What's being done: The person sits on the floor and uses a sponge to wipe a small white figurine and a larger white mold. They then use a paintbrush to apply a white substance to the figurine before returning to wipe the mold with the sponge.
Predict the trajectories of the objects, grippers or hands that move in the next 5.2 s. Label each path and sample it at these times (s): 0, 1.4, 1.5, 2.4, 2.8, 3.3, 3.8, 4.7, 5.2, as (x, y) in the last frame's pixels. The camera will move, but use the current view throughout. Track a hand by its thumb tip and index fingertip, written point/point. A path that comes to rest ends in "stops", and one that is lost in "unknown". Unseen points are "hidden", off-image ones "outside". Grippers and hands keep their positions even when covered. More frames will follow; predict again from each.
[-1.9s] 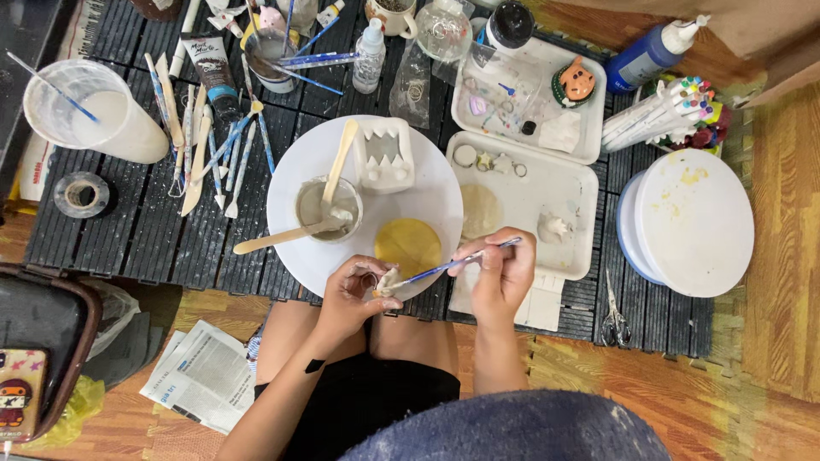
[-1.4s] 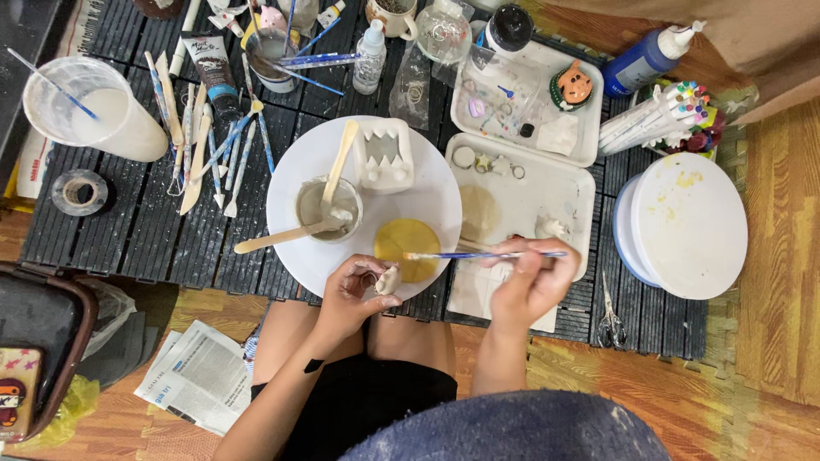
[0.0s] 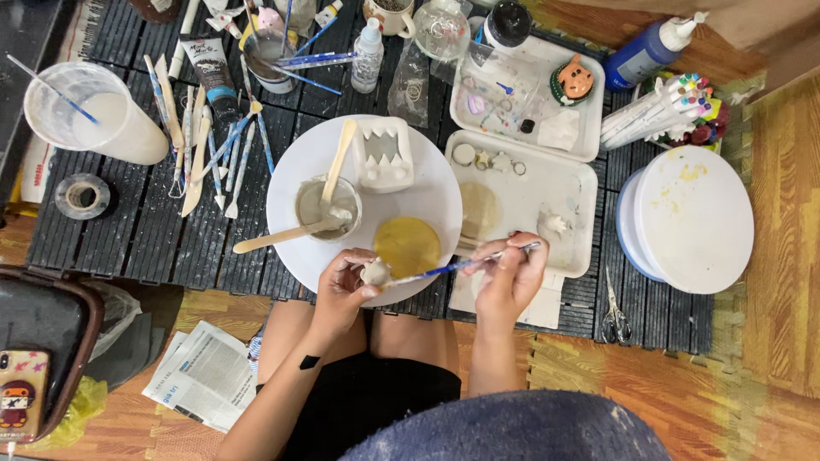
blue-handled paintbrush: (461, 265) (457, 256) (460, 261) (481, 259) (465, 249) (470, 250) (467, 251) (478, 259) (457, 262)
left hand: (379, 292)/(369, 263) (352, 259)/(382, 252) (353, 258)/(383, 251) (362, 271)/(382, 258) (363, 269)/(386, 263) (355, 257)/(389, 247) (354, 261)/(390, 245) (358, 256)/(394, 253) (360, 255)/(391, 269)
right hand: (521, 244)/(518, 239) (516, 241)/(513, 237) (512, 246)/(509, 241) (536, 238)/(533, 236) (515, 225)/(514, 221) (528, 231)/(521, 230) (525, 237)/(516, 236) (546, 247)/(536, 242) (511, 254)/(511, 246)

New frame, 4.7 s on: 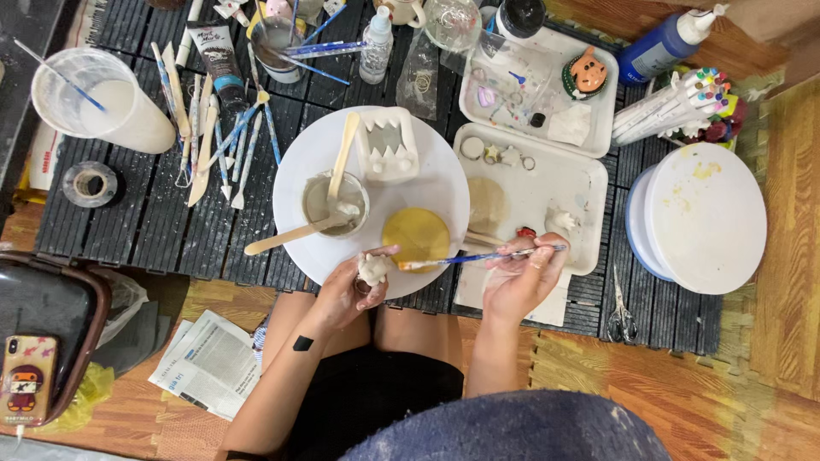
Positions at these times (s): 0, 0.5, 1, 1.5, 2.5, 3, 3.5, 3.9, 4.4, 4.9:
blue-handled paintbrush: (480, 257) (459, 261) (453, 256) (455, 257) (475, 214) (129, 81) (360, 103) (450, 221) (433, 249) (429, 255)
small white clay figurine: (373, 269) (369, 272) (370, 274) (370, 274) (371, 258) (363, 254) (355, 250) (371, 261) (355, 263) (360, 268)
left hand: (358, 252)/(395, 250) (361, 251)/(392, 266) (361, 252)/(392, 268) (361, 251)/(393, 269) (368, 261)/(392, 244) (385, 269)/(397, 263) (359, 267)/(367, 232) (365, 274)/(382, 247) (344, 252)/(373, 259) (352, 257)/(375, 262)
right hand: (549, 247)/(539, 242) (514, 254)/(514, 245) (509, 243)/(506, 237) (511, 244)/(508, 237) (528, 200)/(527, 193) (102, 63)/(128, 42) (378, 126)/(380, 121) (455, 227)/(459, 218) (444, 245)/(437, 244) (442, 252)/(433, 250)

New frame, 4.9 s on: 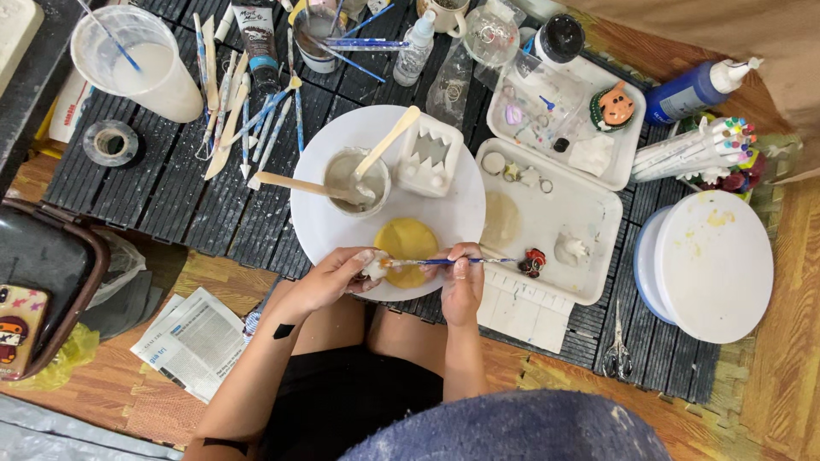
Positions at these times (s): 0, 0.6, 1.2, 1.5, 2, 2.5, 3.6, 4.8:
blue-handled paintbrush: (447, 261) (450, 262) (453, 281) (456, 280) (455, 284) (465, 271) stops
left hand: (370, 253)/(390, 261) (369, 253)/(389, 259) (383, 274)/(388, 238) (386, 277)/(381, 244) (389, 276)/(370, 249) (386, 277)/(384, 243) (380, 271)/(394, 243) (372, 264)/(393, 244)
right hand: (462, 260)/(452, 257) (463, 262)/(454, 258) (459, 283)/(458, 275) (463, 280)/(460, 273) (461, 282)/(457, 276) (476, 271)/(470, 265) (470, 262)/(463, 259) (469, 273)/(464, 270)

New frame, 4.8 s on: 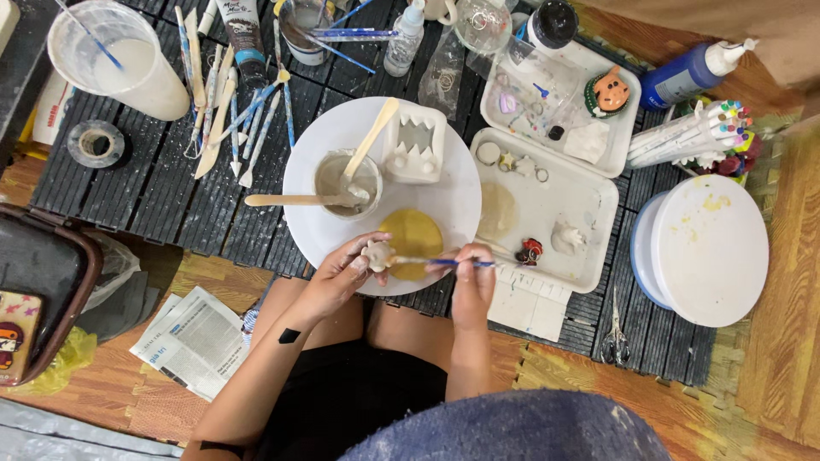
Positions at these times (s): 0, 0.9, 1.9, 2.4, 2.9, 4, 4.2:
blue-handled paintbrush: (459, 262) (475, 278) (475, 280) (493, 271) (489, 275) (482, 287) (491, 280)
small white clay figurine: (378, 255) (393, 262) stops
left hand: (366, 259)/(387, 238) (387, 277)/(397, 244) stops
right hand: (465, 265)/(460, 262) (479, 273)/(474, 269) (482, 279)/(476, 274) (498, 271)/(490, 268) (495, 273)/(488, 268) (484, 286)/(480, 277) (492, 282)/(487, 273)

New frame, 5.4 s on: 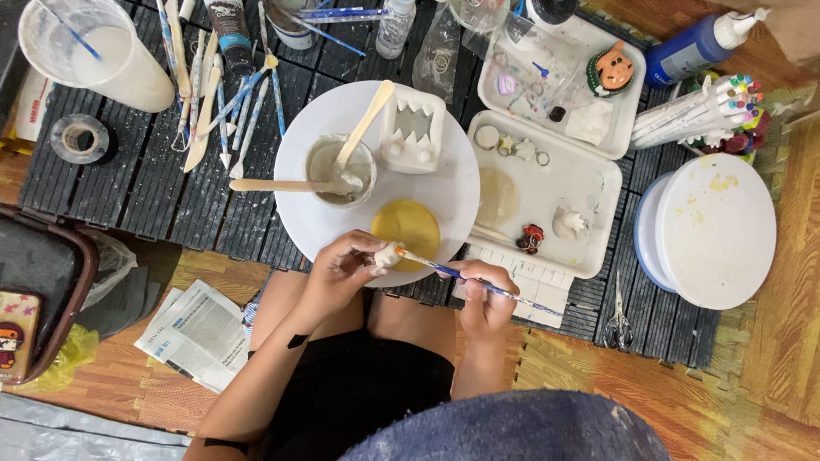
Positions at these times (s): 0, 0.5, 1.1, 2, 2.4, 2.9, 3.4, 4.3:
blue-handled paintbrush: (477, 282) (485, 278) (478, 267) (148, 59) hidden hidden hidden hidden
small white clay figurine: (387, 256) (376, 246) (377, 249) (381, 242) (383, 238) (507, 246) (543, 177) (539, 172)
round yellow sponge: (406, 232) (406, 232) (406, 232) (406, 232) (406, 232) (406, 232) (437, 251) (426, 248)
left hand: (383, 270)/(384, 248) (369, 259)/(367, 233) (371, 260)/(369, 232) (365, 242)/(371, 227) (377, 251)/(379, 223) (476, 263)/(471, 217) (429, 251)/(433, 221) (424, 246)/(423, 223)
right hand: (480, 281)/(473, 273) (481, 277)/(476, 269) (466, 262)/(463, 258) (122, 53)/outside (379, 260)/(390, 195) (495, 258)/(510, 226) (532, 185)/(555, 166) (599, 242)/(620, 235)

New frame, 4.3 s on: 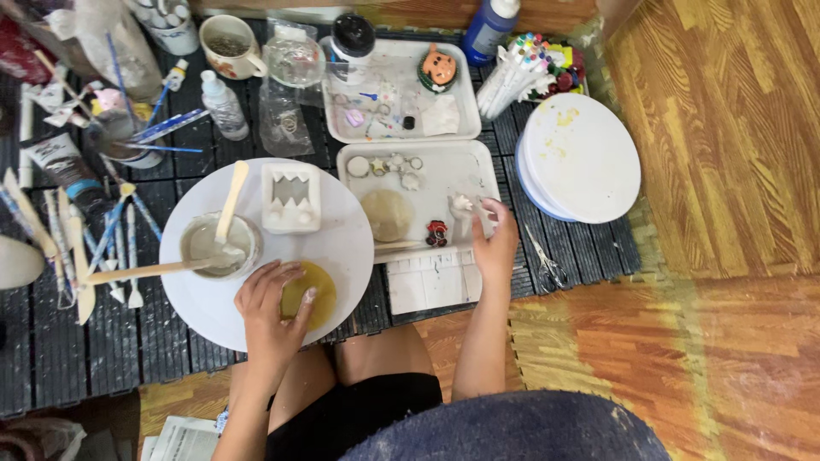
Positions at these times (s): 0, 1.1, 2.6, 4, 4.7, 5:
white box-shaped mold with teeth: (291, 197) (335, 266) (324, 320) (184, 298) (264, 291) (266, 287)
round yellow sponge: (305, 296) (242, 310) (199, 284) (308, 269) stops
small clear spray bottle: (223, 106) (223, 106) (223, 106) (223, 106) (226, 103) (358, 49)
white round turntable: (268, 255) (259, 265) (244, 267) stops
left hand: (312, 293)/(299, 274) (293, 321)/(268, 282) (323, 370)/(278, 292) (110, 337)/(176, 261) (232, 328)/(260, 274) (239, 322)/(262, 269)
right hand: (476, 213)/(488, 199) (321, 316)/(362, 233) (332, 369)/(318, 267) (323, 289)/(308, 267) (226, 117)/(220, 75) (356, 67)/(377, 11)

